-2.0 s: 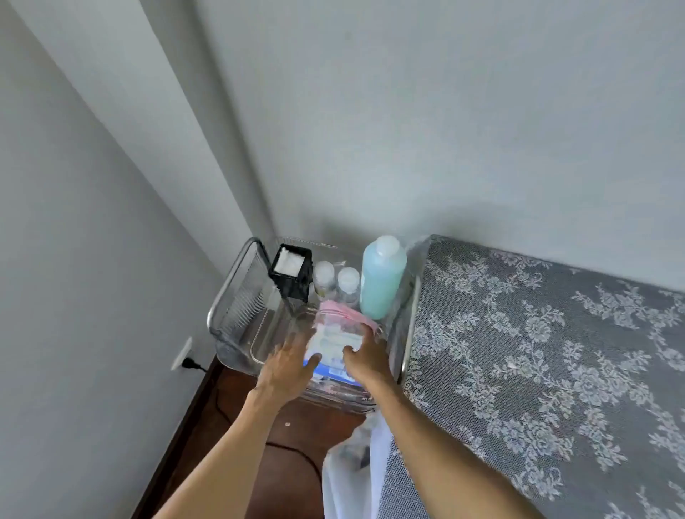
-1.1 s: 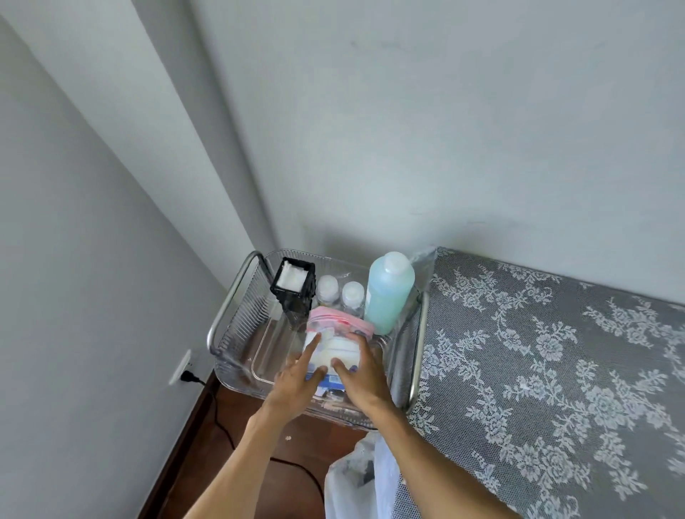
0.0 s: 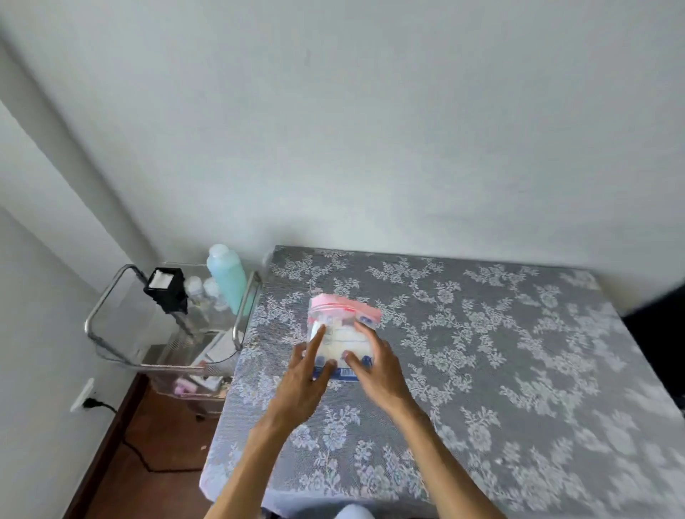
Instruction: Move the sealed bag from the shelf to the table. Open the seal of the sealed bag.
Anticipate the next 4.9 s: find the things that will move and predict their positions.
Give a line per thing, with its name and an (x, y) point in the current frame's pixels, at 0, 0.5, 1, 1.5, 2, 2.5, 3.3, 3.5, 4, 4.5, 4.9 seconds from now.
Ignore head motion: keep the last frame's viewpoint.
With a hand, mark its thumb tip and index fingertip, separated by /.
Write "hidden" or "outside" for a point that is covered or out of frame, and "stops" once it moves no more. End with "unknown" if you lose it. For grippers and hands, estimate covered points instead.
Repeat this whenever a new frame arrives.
clear zip bag with pink seal and white contents: (341, 336) (453, 384) (451, 391) (452, 391) (451, 392) (463, 381) (472, 419) (473, 416) (476, 417) (477, 420) (466, 414)
left hand: (335, 360)/(326, 322) (450, 411)/(438, 373) (446, 411)/(433, 377) (445, 408)/(430, 377) (427, 361)/(417, 361) (420, 344)/(426, 356) (464, 399)/(457, 399) (463, 394)/(462, 393) (460, 394)/(464, 391) (453, 400)/(451, 395) (447, 391)/(443, 390)
right hand: (345, 351)/(351, 322) (455, 403)/(462, 370) (453, 404)/(458, 375) (457, 402)/(459, 375) (480, 364)/(480, 366) (492, 351)/(492, 335) (495, 399)/(486, 386) (485, 392)/(476, 382) (483, 400)/(482, 396) (491, 410)/(491, 405) (488, 403)/(485, 400)

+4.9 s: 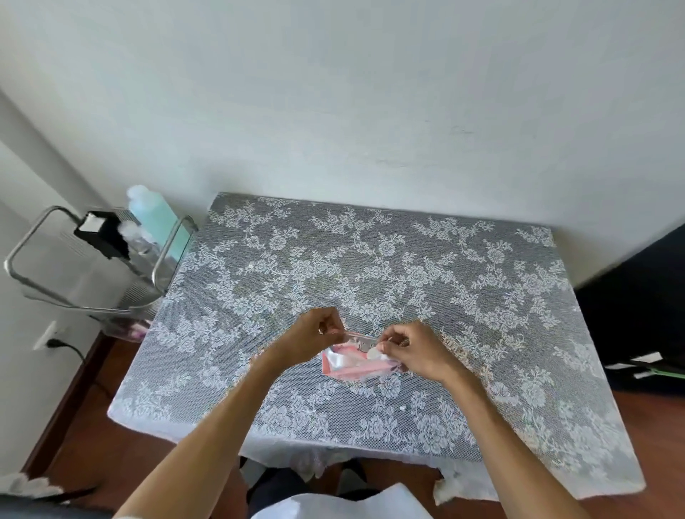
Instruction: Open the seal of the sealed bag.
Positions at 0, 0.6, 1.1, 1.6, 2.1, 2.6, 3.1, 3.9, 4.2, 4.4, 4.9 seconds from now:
clear zip bag with pink seal and white contents: (359, 358) (356, 360) (354, 355) (352, 345) (350, 344) (350, 348) (357, 348) (356, 349) (359, 352) (358, 352) (356, 357)
left hand: (343, 337)/(339, 335) (323, 345)/(339, 334) (323, 337)/(337, 329) (327, 319)/(334, 315) (325, 321)/(331, 316) (325, 319)/(331, 312) (335, 338)/(339, 324) (332, 327)/(333, 311) (329, 330)/(332, 321) (328, 328)/(332, 320) (334, 334)/(341, 323)
right hand: (383, 349)/(382, 346) (382, 352)/(378, 348) (380, 349)/(376, 343) (381, 344)/(376, 331) (378, 348)/(373, 337) (375, 344)/(369, 330) (385, 329)/(382, 326) (358, 326)/(358, 319) (351, 327)/(345, 305) (350, 325)/(341, 309) (345, 326)/(349, 319)

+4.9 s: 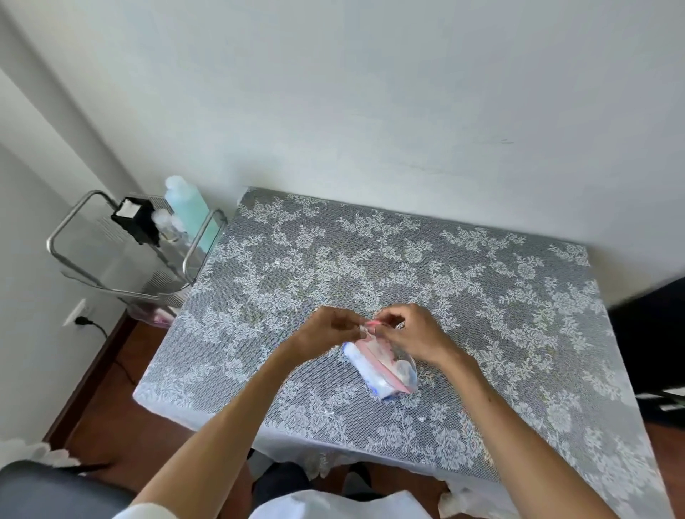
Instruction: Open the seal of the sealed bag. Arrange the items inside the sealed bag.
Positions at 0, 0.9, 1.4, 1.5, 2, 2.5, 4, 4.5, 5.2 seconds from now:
clear zip bag with pink seal and white contents: (381, 364) (379, 361) (365, 356) (364, 354) (367, 358) (372, 355) (372, 349) stops
left hand: (361, 339)/(368, 329) (365, 333)/(366, 328) (366, 323)/(366, 317) (369, 324)/(370, 315) (367, 332)/(372, 322) (358, 329)/(365, 328) (355, 326)/(357, 322) (350, 325)/(352, 316) (354, 311)/(355, 305)
right hand: (372, 332)/(376, 325) (384, 325)/(380, 312) (382, 328)/(380, 309) (383, 323)/(381, 310) (382, 332)/(382, 320) (392, 330)/(388, 315) (379, 331)/(379, 321) (384, 328)/(383, 315) (372, 322)/(374, 315)

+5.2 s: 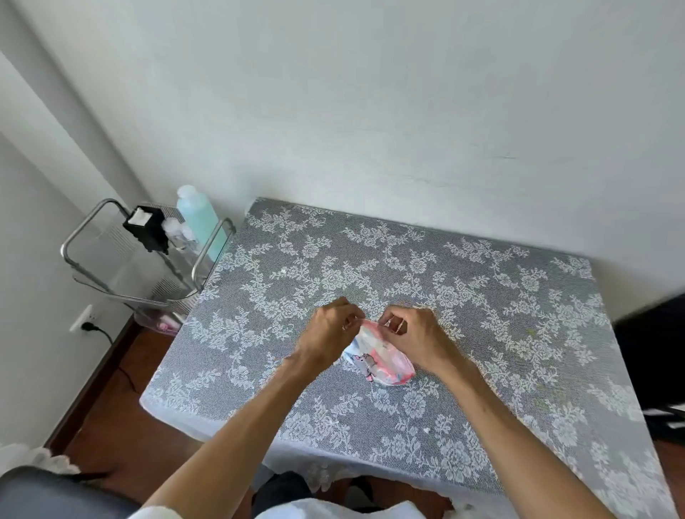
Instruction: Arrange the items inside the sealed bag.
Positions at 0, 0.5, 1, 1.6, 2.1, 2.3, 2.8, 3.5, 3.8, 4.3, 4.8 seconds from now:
clear zip bag with pink seal and white contents: (380, 356) (379, 353) (380, 347) (381, 350) (382, 350) (381, 351) (379, 353) (373, 349) (370, 347) (366, 343) (366, 340)
left hand: (360, 319)/(362, 313) (353, 322)/(357, 316) (363, 321)/(361, 309) (380, 319)/(377, 312) (378, 317)/(380, 309) (374, 331)/(371, 325) (364, 345)/(360, 332) (352, 328)/(356, 305) (338, 327)/(341, 327) (329, 315)/(339, 315) (329, 315)/(337, 313)
right hand: (378, 331)/(380, 324) (380, 331)/(379, 319) (382, 318)/(389, 317) (391, 319)/(398, 319) (391, 315)/(393, 306) (395, 318)/(399, 315) (401, 328)/(405, 326) (390, 333)/(383, 313) (391, 334)/(386, 319) (399, 338)/(397, 335) (402, 328)/(399, 320)

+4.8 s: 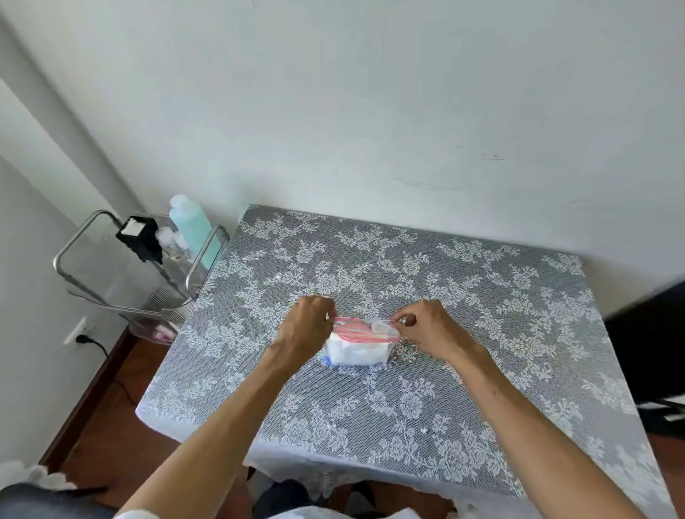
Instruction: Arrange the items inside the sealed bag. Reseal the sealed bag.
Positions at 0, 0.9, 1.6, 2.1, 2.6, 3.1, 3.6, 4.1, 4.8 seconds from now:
clear zip bag with pink seal and white contents: (361, 342) (362, 346) (363, 341) (365, 349) (366, 357) (356, 361) (349, 360) (336, 361) (336, 358)
left hand: (323, 318)/(331, 317) (352, 334)/(350, 321) (348, 324)/(350, 319) (351, 331)/(354, 306) (352, 342)/(357, 329) (345, 355)/(341, 348) (341, 358)/(338, 353) (326, 354)/(326, 352) (324, 350)/(322, 346)
right hand: (396, 329)/(393, 322) (392, 348)/(390, 332) (394, 332)/(390, 321) (395, 338)/(390, 324) (387, 349)/(387, 329) (373, 360)/(374, 345) (355, 364)/(359, 348) (333, 362)/(340, 348) (334, 358)/(341, 344)

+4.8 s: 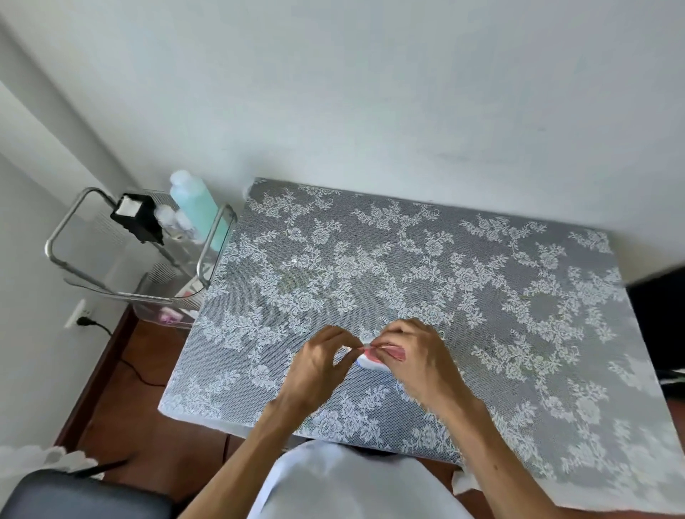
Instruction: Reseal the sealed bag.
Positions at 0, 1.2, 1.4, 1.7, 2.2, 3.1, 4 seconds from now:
clear zip bag with pink seal and white contents: (375, 357) (373, 355) (372, 353) (379, 355) (379, 356) (390, 351) (384, 349)
left hand: (362, 350)/(359, 345) (357, 346)/(359, 337) (356, 344)/(358, 335) (367, 346)/(366, 330) (360, 343)/(360, 337) (386, 340)/(383, 332) (371, 345)/(374, 333)
right hand: (373, 357)/(378, 341) (372, 350)/(373, 339) (369, 346)/(373, 333) (388, 345)/(385, 332) (402, 347)/(399, 335) (399, 344)/(399, 334) (405, 341)/(404, 329)

